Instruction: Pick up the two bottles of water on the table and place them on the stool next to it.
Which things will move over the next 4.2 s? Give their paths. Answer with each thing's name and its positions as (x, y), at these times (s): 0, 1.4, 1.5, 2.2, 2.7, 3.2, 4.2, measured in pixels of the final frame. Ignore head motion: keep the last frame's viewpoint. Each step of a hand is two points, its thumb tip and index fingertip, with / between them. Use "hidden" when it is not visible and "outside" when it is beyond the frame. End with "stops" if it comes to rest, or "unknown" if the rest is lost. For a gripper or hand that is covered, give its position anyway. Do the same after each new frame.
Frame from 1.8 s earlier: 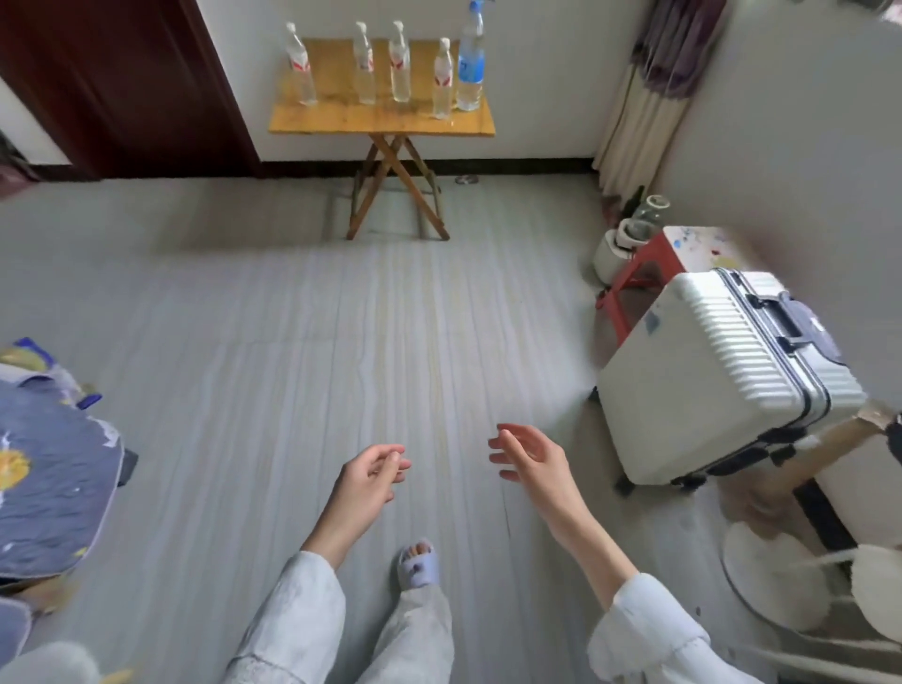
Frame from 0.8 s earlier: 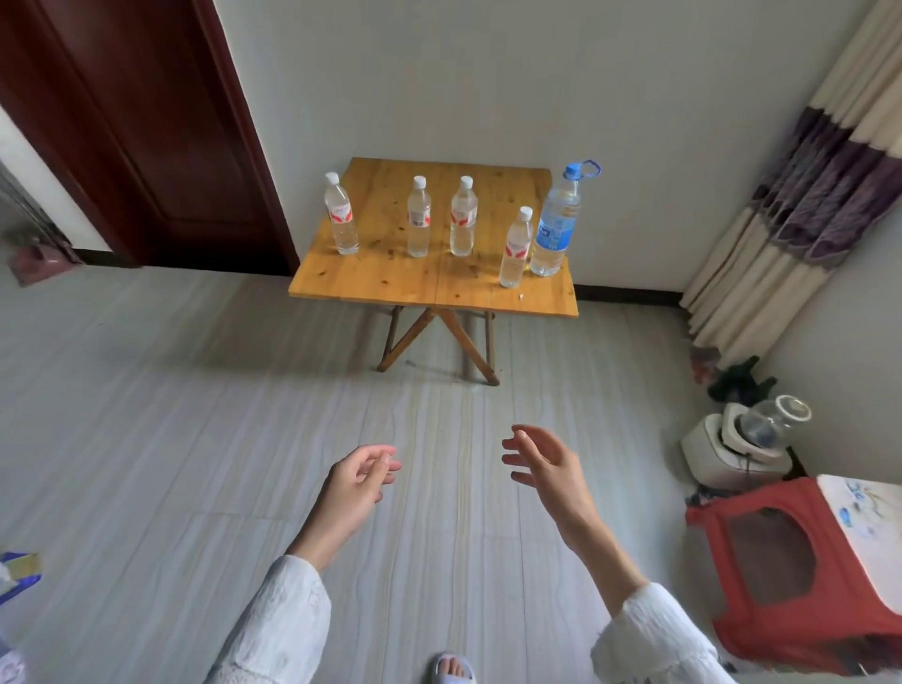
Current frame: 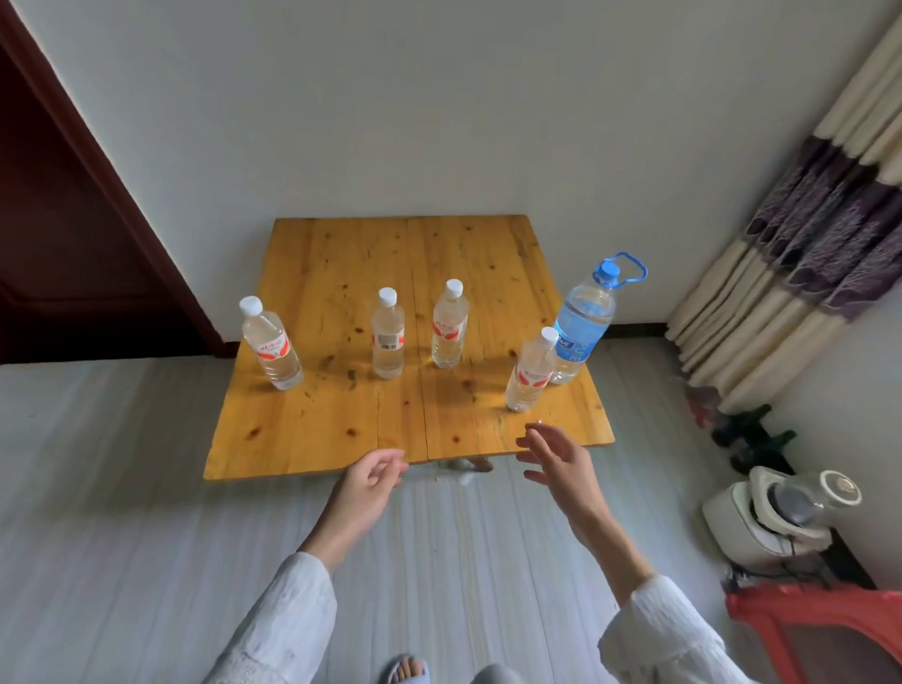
small water bottle with white cap and red label: (450, 327) (470, 340) (486, 351) (710, 670) outside hidden hidden
small water bottle with white cap and red label: (531, 372) (536, 363) (542, 373) outside hidden hidden hidden
left hand: (396, 457)/(408, 451) (479, 310)/(479, 301) (500, 316)/(499, 310) (843, 683)/outside unknown
right hand: (527, 430)/(519, 428) (546, 346)/(557, 334) (558, 356)/(569, 344) outside unknown

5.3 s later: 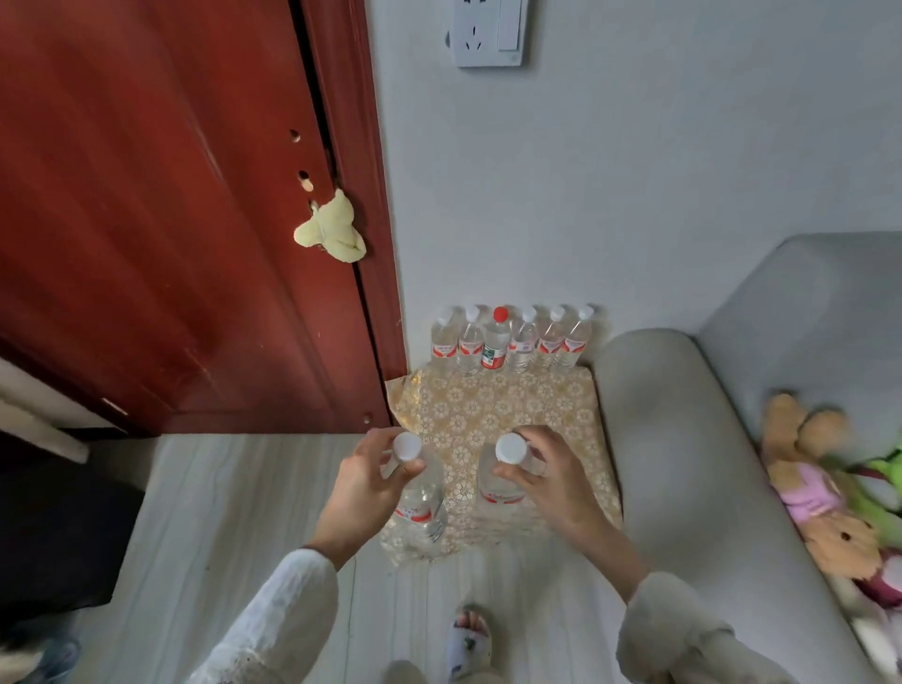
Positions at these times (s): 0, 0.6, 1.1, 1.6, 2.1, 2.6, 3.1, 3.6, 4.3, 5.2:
small water bottle with white cap and red label: (416, 494) (428, 354) (450, 339) (450, 337) (464, 353) (464, 353) hidden hidden hidden hidden
small water bottle with white cap and red label: (503, 479) (472, 348) (473, 330) (475, 327) (476, 337) hidden hidden hidden hidden hidden
left hand: (423, 458)/(412, 436) (436, 351)/(429, 343) (451, 344)/(443, 337) (453, 343)/(445, 335) (430, 404)/(424, 406) outside unknown
right hand: (491, 468)/(502, 441) (471, 366)/(479, 355) (466, 346)/(471, 337) (466, 343)/(476, 326) (475, 397)/(472, 396) (360, 591)/(355, 598) unknown

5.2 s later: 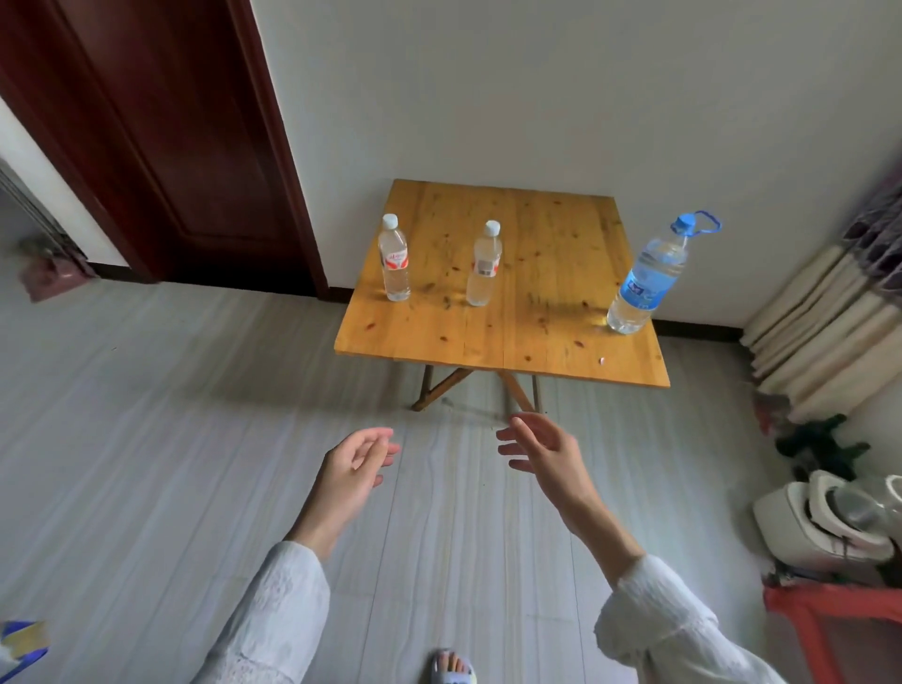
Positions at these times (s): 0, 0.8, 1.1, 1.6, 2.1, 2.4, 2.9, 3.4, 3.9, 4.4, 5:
small water bottle with white cap and red label: (395, 261) (395, 261) (395, 261) (398, 255) (431, 251) (469, 296) (514, 543) outside hidden hidden hidden
small water bottle with white cap and red label: (485, 265) (485, 265) (485, 265) (483, 262) (496, 281) (521, 353) outside hidden hidden hidden hidden
left hand: (383, 435)/(396, 433) (380, 234)/(380, 231) (394, 226)/(381, 215) (399, 224)/(394, 221) (436, 208)/(439, 211) (501, 245)/(506, 257) (594, 543)/(592, 559) unknown
right hand: (512, 417)/(504, 417) (475, 253)/(479, 256) (486, 234)/(505, 232) (483, 236)/(494, 233) (505, 241)/(515, 249) (537, 319)/(547, 320) outside unknown

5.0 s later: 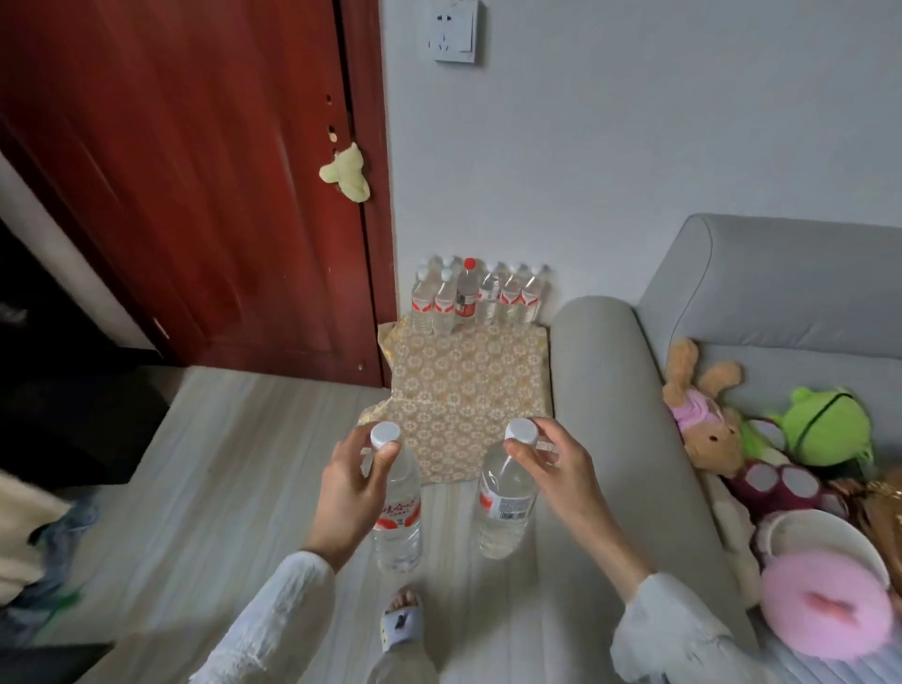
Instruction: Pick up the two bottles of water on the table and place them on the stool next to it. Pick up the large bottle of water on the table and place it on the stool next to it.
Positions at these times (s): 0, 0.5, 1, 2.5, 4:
small water bottle with white cap and red label: (396, 501) (431, 321) (464, 272) (469, 272) hidden
small water bottle with white cap and red label: (506, 492) (494, 325) (508, 273) (490, 273) hidden
left hand: (394, 436)/(394, 429) (435, 290)/(430, 285) (467, 262)/(467, 258) (437, 351)/(436, 357) unknown
right hand: (502, 442)/(508, 427) (494, 297)/(502, 289) (500, 268)/(509, 261) (473, 315)/(471, 320) unknown

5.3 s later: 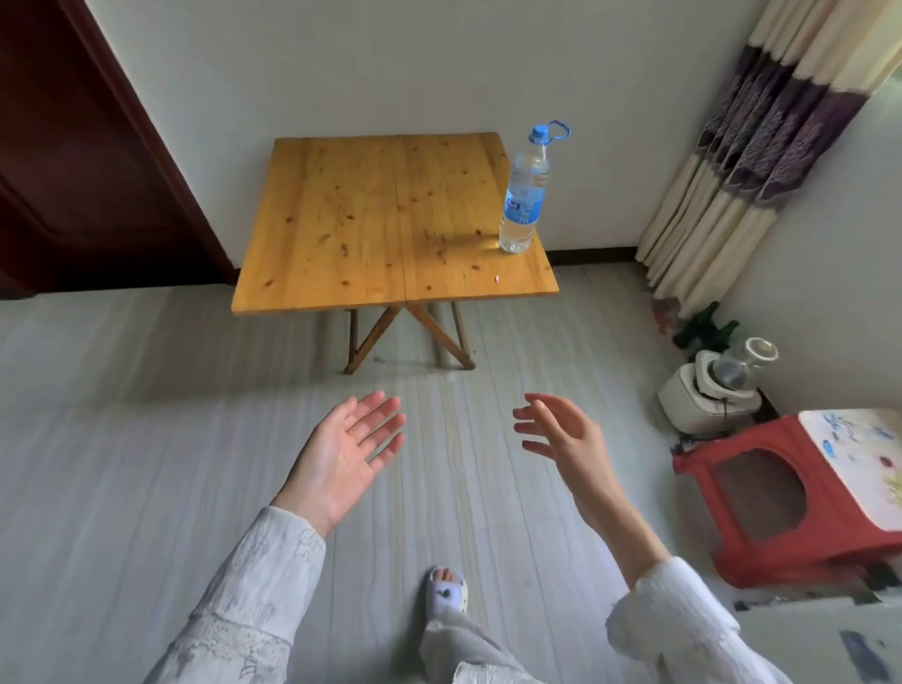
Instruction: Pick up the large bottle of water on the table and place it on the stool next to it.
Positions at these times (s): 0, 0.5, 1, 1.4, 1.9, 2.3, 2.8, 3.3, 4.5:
large water bottle with blue cap and handle: (524, 195) (524, 195) (524, 195) (528, 194) (533, 182) (559, 171) (705, 171) outside hidden
left hand: (360, 398)/(386, 392) (409, 231)/(424, 230) (465, 160)/(476, 164) (511, 170)/(509, 168) (531, 147)/(533, 157) (558, 118)/(557, 141) (723, 96)/(722, 125) outside unknown
right hand: (534, 401)/(521, 398) (527, 238)/(521, 240) (528, 188)/(546, 185) (524, 181)/(544, 177) (537, 169)/(544, 159) (569, 148)/(576, 150) (716, 109)/(743, 139) outside unknown

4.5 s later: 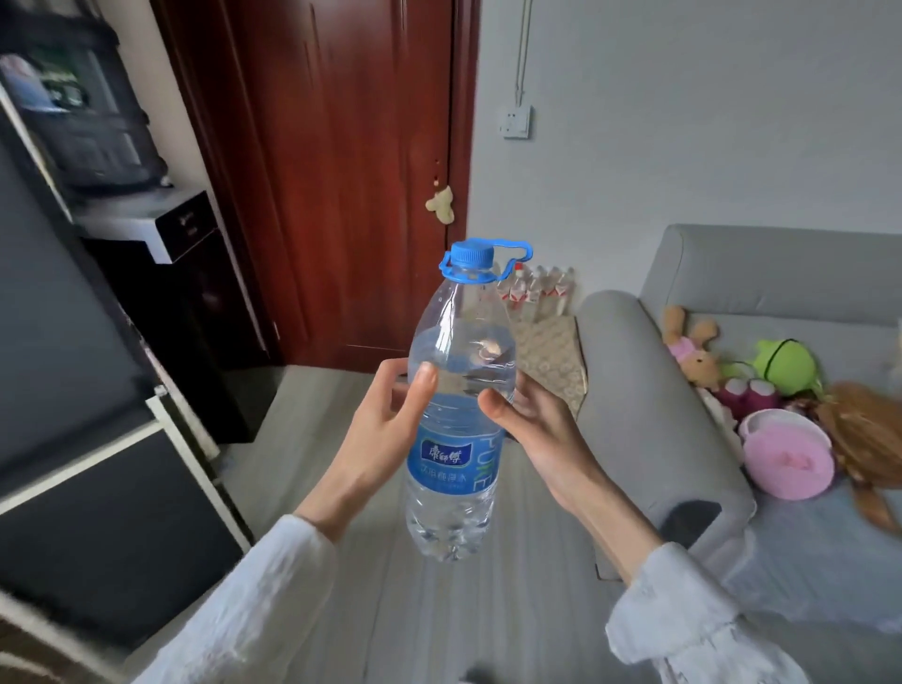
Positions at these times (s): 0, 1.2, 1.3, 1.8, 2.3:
large water bottle with blue cap and handle: (459, 409) (536, 224) (545, 229) (565, 266) (556, 289)
left hand: (430, 366)/(439, 372) (529, 212)/(528, 213) (540, 216)/(537, 217) (561, 262)/(555, 254) (553, 284)/(547, 279)
right hand: (475, 394)/(467, 359) (541, 209)/(542, 212) (551, 217)/(550, 218) (571, 266)/(569, 253) (560, 290)/(559, 277)

